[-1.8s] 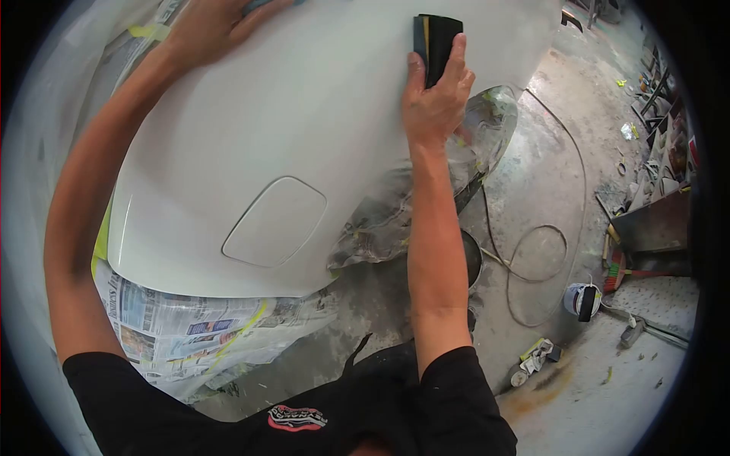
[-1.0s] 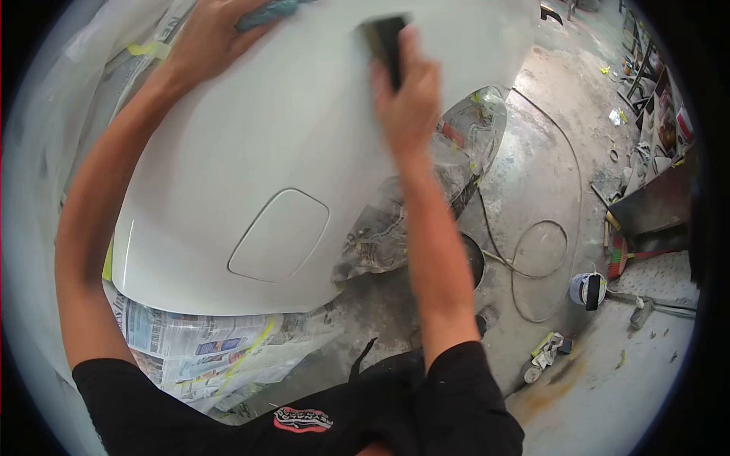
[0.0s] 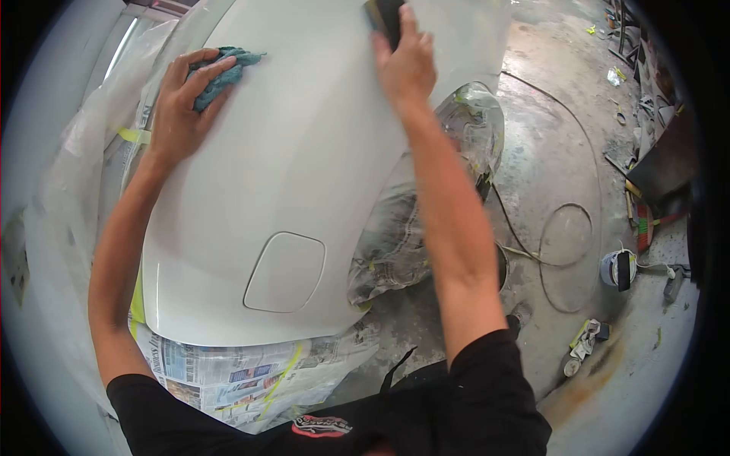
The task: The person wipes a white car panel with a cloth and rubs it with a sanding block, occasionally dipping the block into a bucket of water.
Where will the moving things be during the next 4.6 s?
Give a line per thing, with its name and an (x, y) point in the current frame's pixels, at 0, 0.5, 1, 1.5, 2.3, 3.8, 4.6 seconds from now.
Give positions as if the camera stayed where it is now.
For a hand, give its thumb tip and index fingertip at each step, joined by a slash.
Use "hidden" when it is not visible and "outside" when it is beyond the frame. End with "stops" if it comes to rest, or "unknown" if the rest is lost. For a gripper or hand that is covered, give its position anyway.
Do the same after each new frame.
black sanding block with sandpaper: (387, 19) (350, 62) (365, 122) (390, 130) (374, 118) (336, 182) (342, 228)
teal cloth: (221, 74) (220, 75) (222, 73) (222, 74) (222, 74) (216, 86) (203, 103)
right hand: (375, 37)/(406, 9) (345, 84)/(365, 46) (357, 142)/(384, 105) (380, 146)/(410, 115) (366, 139)/(392, 103) (342, 198)/(348, 176) (339, 230)/(356, 212)

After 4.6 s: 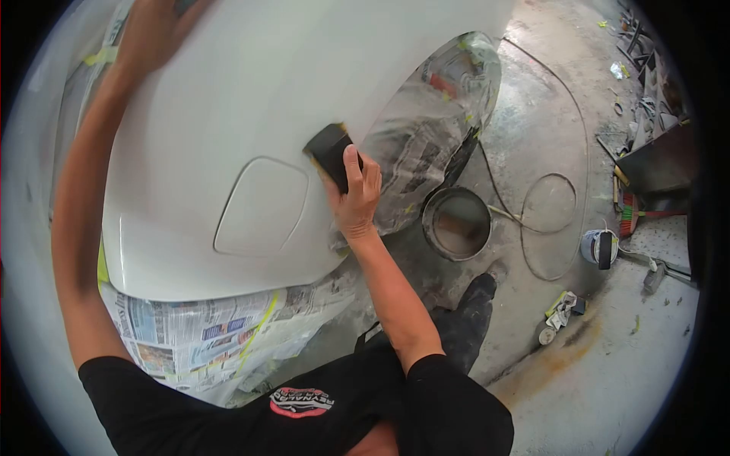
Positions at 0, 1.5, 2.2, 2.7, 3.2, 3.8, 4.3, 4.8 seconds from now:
black sanding block with sandpaper: (333, 156) (419, 24) (401, 4) (325, 27) (305, 53) (309, 50) (297, 103) (289, 151)
teal cloth: (185, 5) outside outside outside outside hidden hidden hidden
right hand: (327, 160)/(352, 137) (406, 36)/(442, 11) (386, 19)/outside (327, 57)/(345, 12) (309, 68)/(311, 23) (316, 63)/(322, 25) unknown

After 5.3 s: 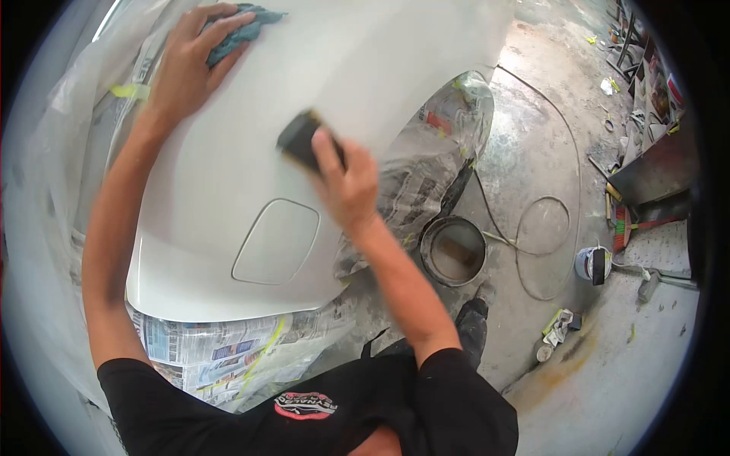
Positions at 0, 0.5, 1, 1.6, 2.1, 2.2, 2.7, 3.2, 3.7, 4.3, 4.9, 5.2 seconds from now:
black sanding block with sandpaper: (309, 144) (344, 81) (360, 116) (461, 52) (455, 37) (409, 55) (373, 83) (374, 106) (413, 93) (466, 56) (445, 55) (467, 44)
right hand: (322, 138)/(322, 113) (351, 106)/(363, 69) (367, 130)/(373, 111) (449, 55)/(475, 50) (439, 45)/(470, 34) (394, 69)/(426, 41) (365, 107)/(393, 69) (362, 123)/(393, 87) (402, 100)/(438, 78) (452, 58)/(479, 56) (429, 59)/(464, 47) (451, 49)/(478, 42)

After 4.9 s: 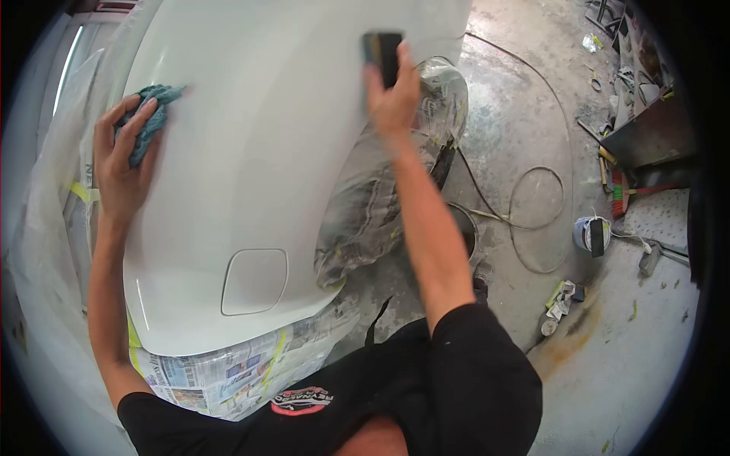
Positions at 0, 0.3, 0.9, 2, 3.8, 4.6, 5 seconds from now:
black sanding block with sandpaper: (383, 58) (412, 35) (376, 69) (251, 186) hidden hidden (329, 169)
right hand: (366, 68)/(405, 44) (393, 46)/(426, 29) (363, 80)/(399, 53) (269, 169)/(254, 155) unknown

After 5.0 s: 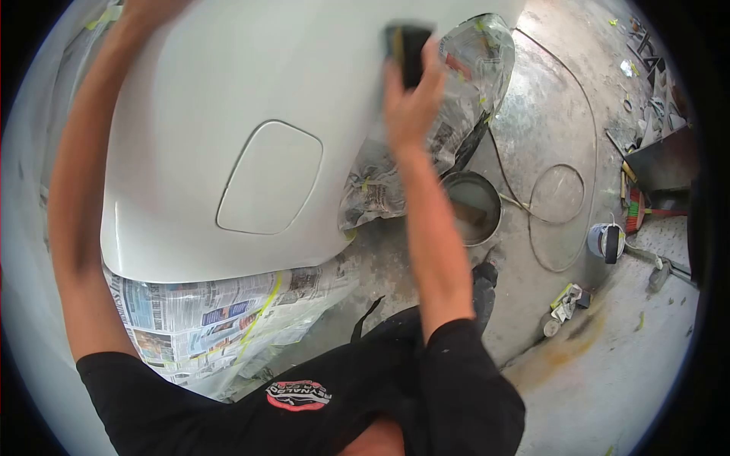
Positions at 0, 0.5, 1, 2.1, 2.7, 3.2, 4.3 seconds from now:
black sanding block with sandpaper: (408, 54) (444, 2) outside outside (336, 61) (352, 41) (334, 15)
right hand: (387, 65)/(432, 41) (427, 8)/outside outside outside (346, 74)/(346, 41) (347, 61)/(371, 15) (358, 21)/outside

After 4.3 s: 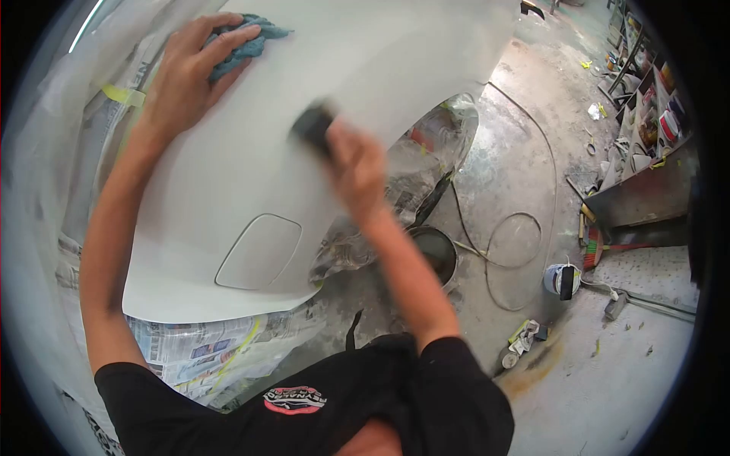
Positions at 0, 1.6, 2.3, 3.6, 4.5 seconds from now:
black sanding block with sandpaper: (317, 132) (291, 215) (298, 179) (451, 80) (379, 128)
right hand: (336, 134)/(341, 111) (296, 217)/(288, 208) (300, 185)/(306, 167) (438, 82)/(469, 75) (363, 148)/(386, 130)

